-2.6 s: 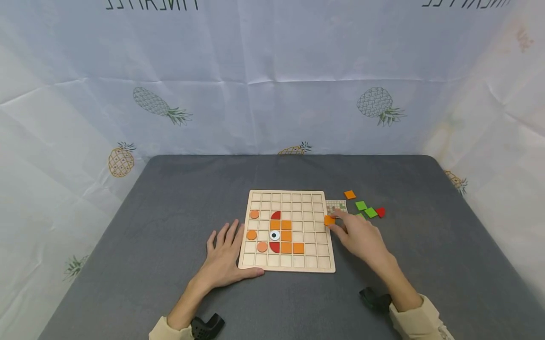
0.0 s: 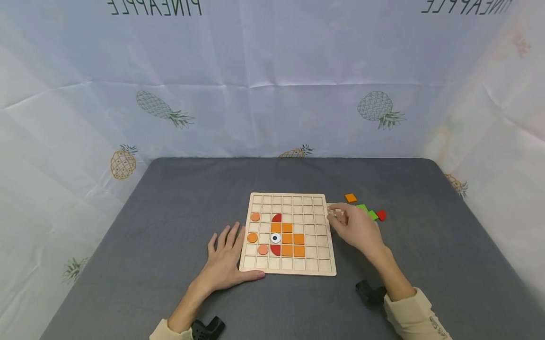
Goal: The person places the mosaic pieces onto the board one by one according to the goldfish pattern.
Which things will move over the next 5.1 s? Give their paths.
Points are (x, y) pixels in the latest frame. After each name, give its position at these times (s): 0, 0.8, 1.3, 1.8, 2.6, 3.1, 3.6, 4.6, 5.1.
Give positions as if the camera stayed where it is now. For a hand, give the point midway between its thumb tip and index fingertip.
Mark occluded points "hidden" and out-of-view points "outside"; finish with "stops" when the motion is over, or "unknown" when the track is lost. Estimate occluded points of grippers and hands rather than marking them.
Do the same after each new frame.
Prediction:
orange square tile: (351, 197) (351, 197) (351, 197) (351, 198) (341, 196) (318, 202) (299, 224) stops
right hand: (329, 215) (348, 193) (353, 199) (355, 200) (342, 198) (319, 206) (299, 226) stops

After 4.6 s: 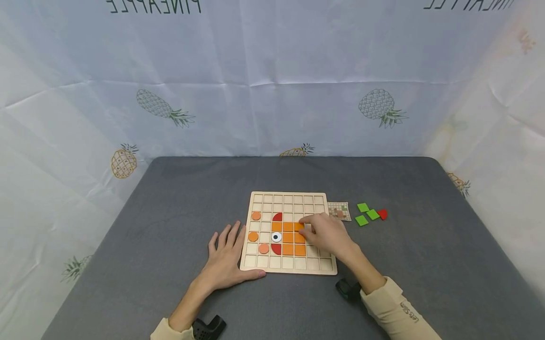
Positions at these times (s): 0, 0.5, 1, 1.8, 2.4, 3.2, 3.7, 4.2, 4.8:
right hand: (298, 230) (299, 229) (311, 225) (347, 220) (360, 224) (382, 219) (386, 220) (384, 224) (382, 226)

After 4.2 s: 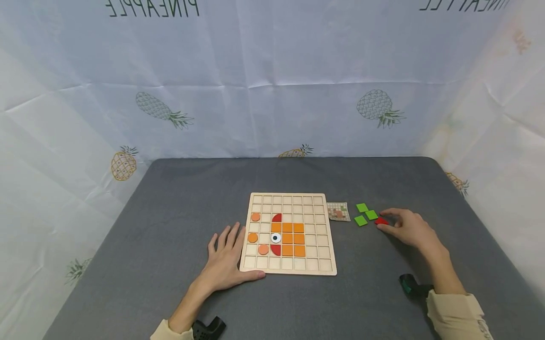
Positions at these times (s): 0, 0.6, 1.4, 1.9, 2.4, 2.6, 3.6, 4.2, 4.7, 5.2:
red quarter-circle tile: (382, 222) (381, 223) (359, 228) (343, 232) (325, 241) (318, 246) (312, 251) stops
right hand: (383, 224) (382, 226) (357, 231) (343, 236) (325, 247) (317, 253) (311, 257) (311, 254) (313, 251) (349, 223)

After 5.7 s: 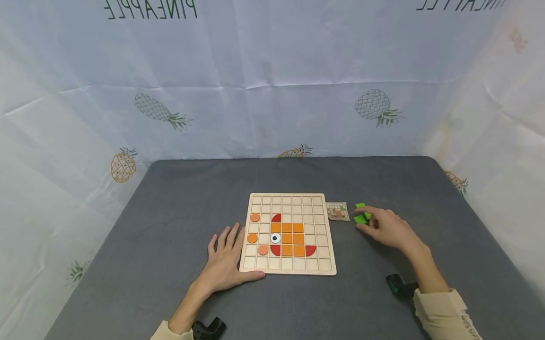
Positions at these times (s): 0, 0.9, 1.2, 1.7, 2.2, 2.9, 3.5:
green square tile: (360, 220) (360, 222) (360, 221) (361, 219) (358, 215) (335, 214) (313, 213)
right hand: (357, 221) (360, 225) (360, 225) (361, 223) (359, 219) (335, 216) (313, 217)

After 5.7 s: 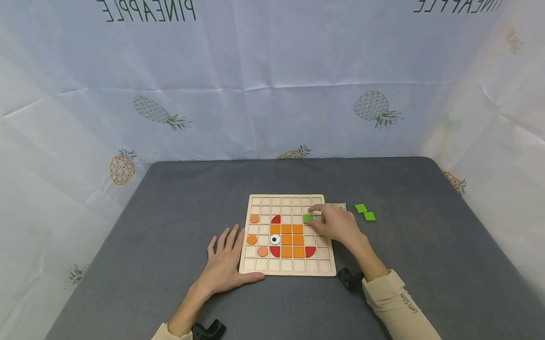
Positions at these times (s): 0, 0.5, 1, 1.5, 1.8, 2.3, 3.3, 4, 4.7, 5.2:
green square tile: (360, 208) (360, 208) (360, 208) (360, 207) (361, 207) (359, 208) (356, 205) (341, 203) (324, 205) (313, 208)
right hand: (308, 219) (323, 212) (345, 205) (362, 207) (364, 209) (363, 212) (358, 206) (343, 206) (325, 209) (314, 211)

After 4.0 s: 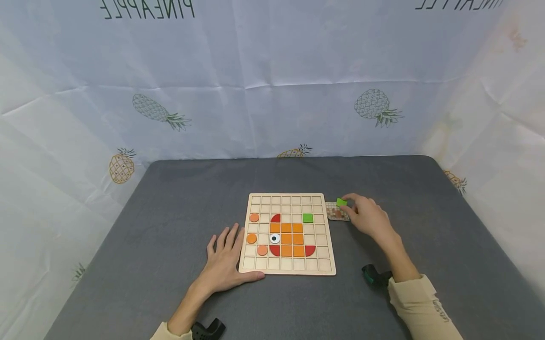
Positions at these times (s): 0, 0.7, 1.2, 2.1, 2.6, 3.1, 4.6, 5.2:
green square tile: (341, 202) (324, 204) (313, 207) (308, 209) stops
right hand: (343, 205) (325, 208) (314, 210) (309, 211) (309, 210) (308, 210) (323, 207) (346, 206)

